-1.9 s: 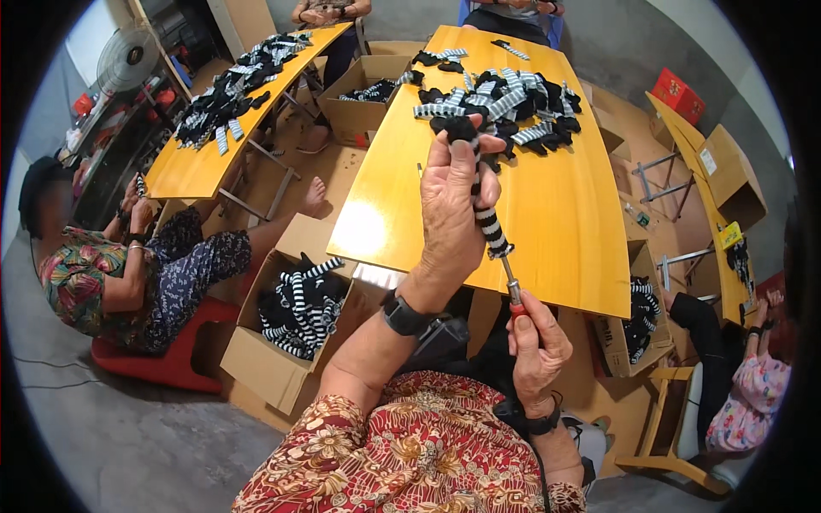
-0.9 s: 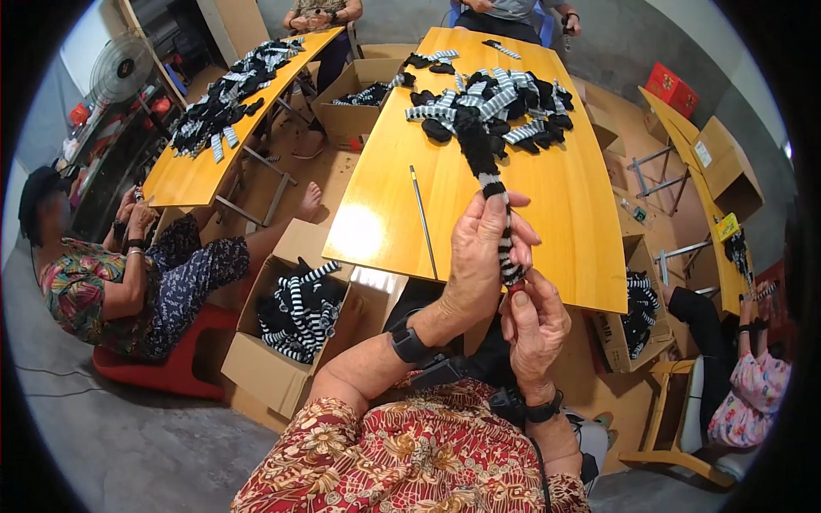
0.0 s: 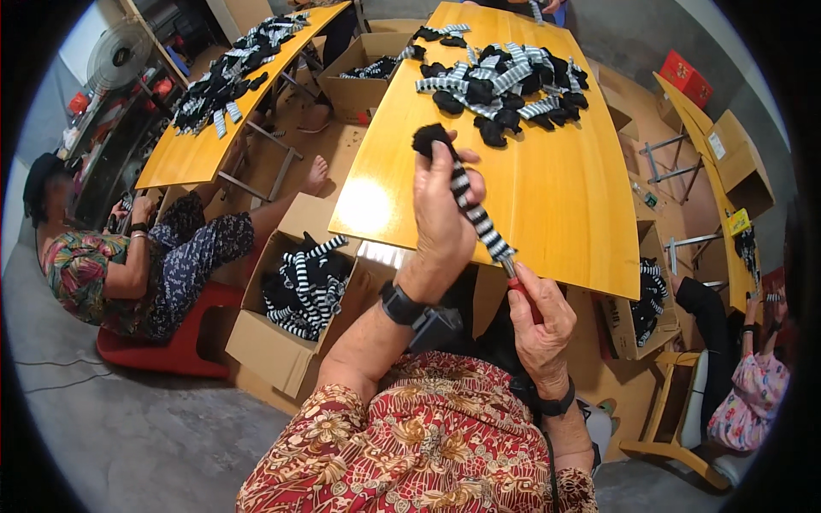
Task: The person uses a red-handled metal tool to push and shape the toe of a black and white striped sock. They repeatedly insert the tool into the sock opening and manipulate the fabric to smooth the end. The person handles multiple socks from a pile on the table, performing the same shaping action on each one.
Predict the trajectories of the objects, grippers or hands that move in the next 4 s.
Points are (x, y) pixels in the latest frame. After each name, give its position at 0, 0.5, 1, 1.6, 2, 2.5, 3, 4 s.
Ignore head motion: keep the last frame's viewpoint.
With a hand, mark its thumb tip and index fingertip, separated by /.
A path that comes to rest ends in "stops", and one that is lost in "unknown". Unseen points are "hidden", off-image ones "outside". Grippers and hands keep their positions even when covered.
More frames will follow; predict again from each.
black and white striped sock: (462, 190) (483, 179) (479, 186) (501, 215) (488, 232) (508, 229) stops
red-handled screwdriver: (513, 281) (507, 253) (515, 269) (547, 293) (542, 314) stops
left hand: (435, 144)/(458, 139) (461, 146)/(476, 149) (452, 148)/(449, 142) (469, 204)/(483, 151) (472, 203)/(482, 180) (481, 186)/(487, 183) (494, 215)/(494, 217) (490, 197)/(489, 196)
right hand: (519, 291)/(522, 266) (508, 266)/(513, 244) (519, 278)/(523, 257) (565, 292)/(551, 273) (558, 315)/(544, 295) (556, 325)/(552, 300) (542, 317)/(544, 294) (540, 322)/(543, 298)

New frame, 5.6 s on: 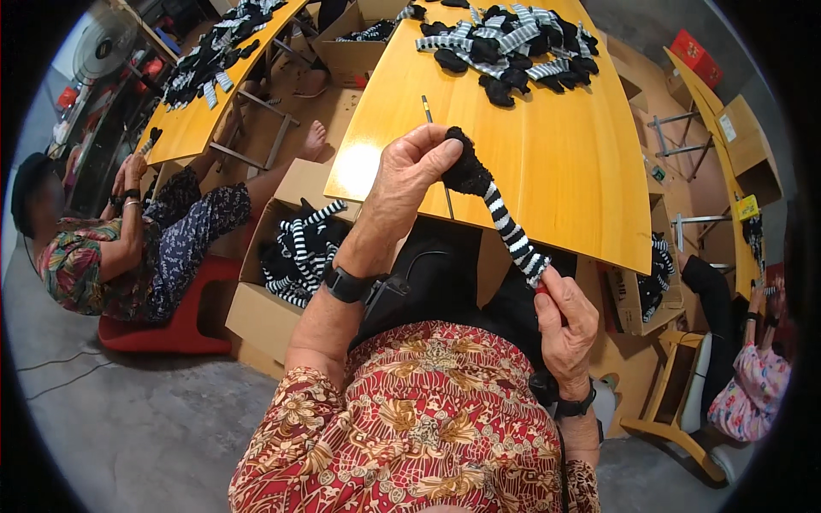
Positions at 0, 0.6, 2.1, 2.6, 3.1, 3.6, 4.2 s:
black and white striped sock: (494, 200) (507, 196) (515, 227) (519, 196) (508, 209) (506, 210) (522, 207)
red-handled screwdriver: (540, 287) (545, 278) (560, 300) (551, 287) (555, 295) stops
left hand: (455, 145)/(466, 142) (479, 159)/(483, 163) (476, 182)/(477, 167) (494, 195)/(490, 189) (479, 169)/(485, 167) (480, 187)/(481, 191) (442, 165)/(443, 140)
right hand: (543, 296)/(544, 268) (547, 285)/(550, 260) (567, 305)/(559, 283) (561, 298)/(559, 270) (540, 312)/(553, 273) (544, 309)/(555, 277) (566, 308)/(563, 278)

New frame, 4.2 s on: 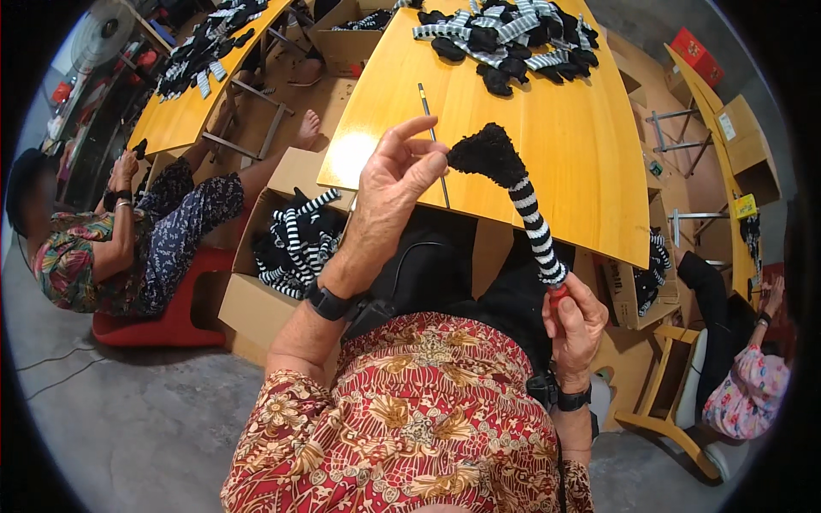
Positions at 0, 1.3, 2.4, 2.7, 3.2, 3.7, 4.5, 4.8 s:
black and white striped sock: (522, 196) (517, 175) (489, 201) (481, 202) (490, 194) (506, 209) (493, 202) (498, 198)
red-handled screwdriver: (557, 291) (560, 274) (535, 294) (537, 290) (533, 279) hidden hidden hidden
left hand: (440, 151)/(441, 127) (439, 141)/(444, 126) (451, 152)/(470, 149) (444, 142)/(470, 141) (451, 147)/(472, 145) (487, 173)/(496, 160) (466, 149)/(476, 155) (473, 148)/(478, 149)
right hand: (565, 301)/(563, 270) (553, 284)/(563, 256) (534, 302)/(539, 274) (538, 303)/(540, 269) (535, 287)/(537, 254) (513, 290)/(522, 239) (519, 298)/(521, 252) (515, 293)/(518, 247)

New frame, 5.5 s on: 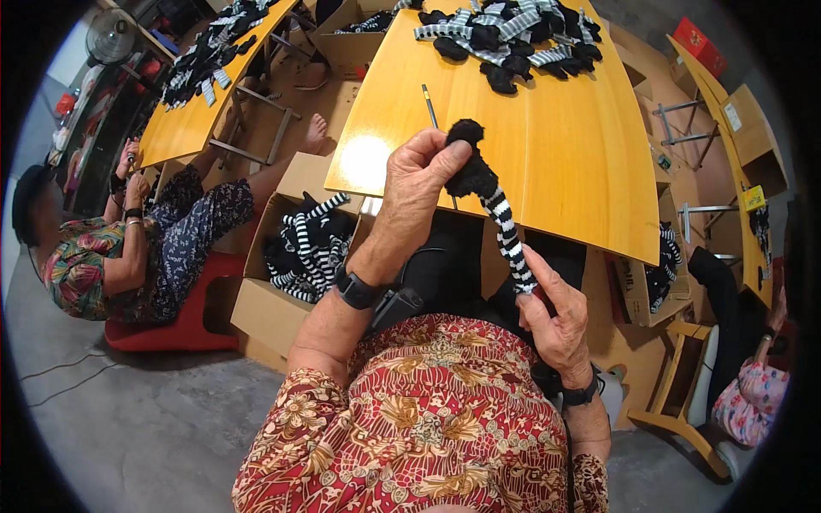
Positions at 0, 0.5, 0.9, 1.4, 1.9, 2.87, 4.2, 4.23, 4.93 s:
black and white striped sock: (496, 203) (523, 199) (509, 201) (500, 200) (528, 184) (484, 210) (526, 210) (522, 209) (526, 182)
red-handled screwdriver: hidden (518, 313) (527, 314) (525, 320) (532, 311) (544, 295) (602, 188) stops
left hand: (461, 148)/(464, 149) (507, 157)/(501, 161) (475, 137)/(480, 128) (471, 143)/(476, 141) (489, 138)/(490, 139) (485, 141)/(485, 145) (533, 140)/(539, 135) (533, 141)/(538, 135) (506, 178)/(508, 168)
right hand: (528, 294)/(527, 249) (519, 281)/(530, 238) (527, 288)/(530, 242) (525, 292)/(525, 245) (544, 272)/(545, 228) (536, 297)/(527, 255) (539, 196)/(529, 186) (538, 200)/(526, 192) (522, 195)/(524, 184)

